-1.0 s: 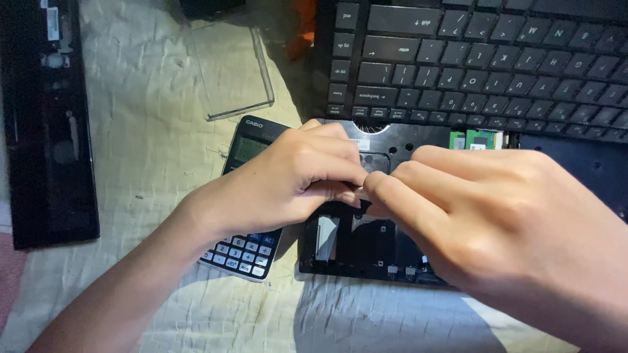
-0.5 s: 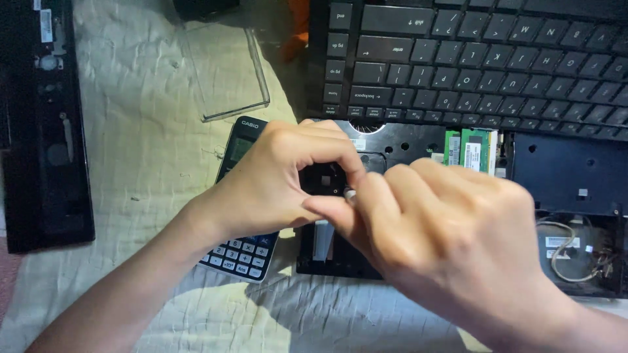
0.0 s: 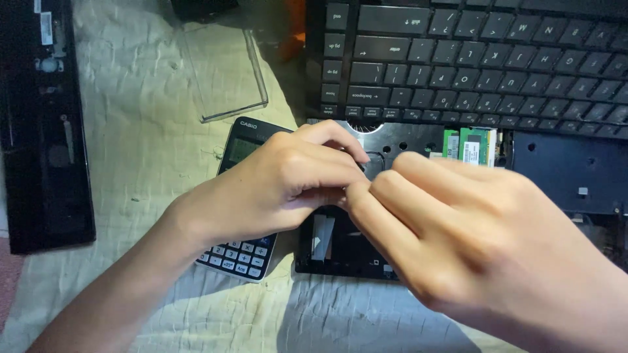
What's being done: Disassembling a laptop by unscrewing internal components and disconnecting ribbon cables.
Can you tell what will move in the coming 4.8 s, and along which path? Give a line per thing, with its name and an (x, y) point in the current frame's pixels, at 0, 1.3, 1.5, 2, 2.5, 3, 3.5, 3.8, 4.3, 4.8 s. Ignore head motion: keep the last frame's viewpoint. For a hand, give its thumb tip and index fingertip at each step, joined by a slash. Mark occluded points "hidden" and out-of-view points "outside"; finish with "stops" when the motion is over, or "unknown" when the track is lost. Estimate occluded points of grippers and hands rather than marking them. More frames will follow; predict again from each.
small silver screwdriver: hidden (356, 193) hidden hidden hidden hidden (334, 202) (343, 194) (382, 158) (361, 166)
left hand: (345, 191)/(356, 203) (368, 202)/(357, 189) (363, 199)/(353, 191) (366, 220)/(353, 194) (353, 206)/(377, 187) (335, 190)/(358, 193) (344, 203)/(360, 179) (290, 174)/(366, 139) (296, 175)/(368, 136) (312, 162)/(357, 143)
right hand: (378, 203)/(376, 210) (325, 196)/(389, 196) (351, 202)/(368, 190) (326, 207)/(389, 223) (371, 205)/(387, 239) (371, 207)/(372, 235) (393, 200)/(379, 217) (395, 222)/(379, 221) (400, 161)/(387, 167) (378, 168)/(374, 171)

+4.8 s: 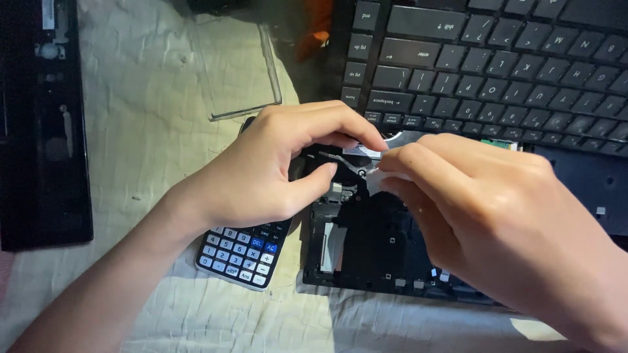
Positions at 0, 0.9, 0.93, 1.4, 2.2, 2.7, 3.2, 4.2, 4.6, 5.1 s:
small silver screwdriver: (383, 175) (383, 176) (383, 174) (387, 174) (393, 184) (397, 189) (383, 180) hidden hidden hidden
left hand: (331, 168)/(383, 151) (383, 179)/(385, 171) (386, 182)/(386, 174) (409, 196)/(402, 170) (399, 187)/(413, 161) (388, 180)/(387, 184) (400, 186)/(415, 146) (398, 200)/(394, 169) (356, 179)/(394, 176) (332, 192)/(393, 150)
right hand: (401, 178)/(396, 180) (398, 185)/(399, 152) (401, 185)/(400, 153) (399, 176)/(406, 161) (425, 170)/(415, 176) (376, 195)/(438, 199) (381, 178)/(430, 209) (398, 168)/(395, 189) (413, 189)/(396, 188) (383, 163)/(393, 176)

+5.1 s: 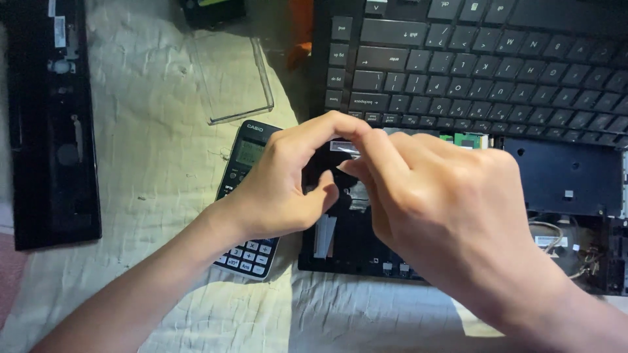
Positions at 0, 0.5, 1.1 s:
left hand: (320, 179)/(370, 138) (349, 164)/(365, 155) (307, 176)/(362, 112)
right hand: (363, 150)/(371, 161) (354, 149)/(369, 168) (383, 178)/(359, 162)

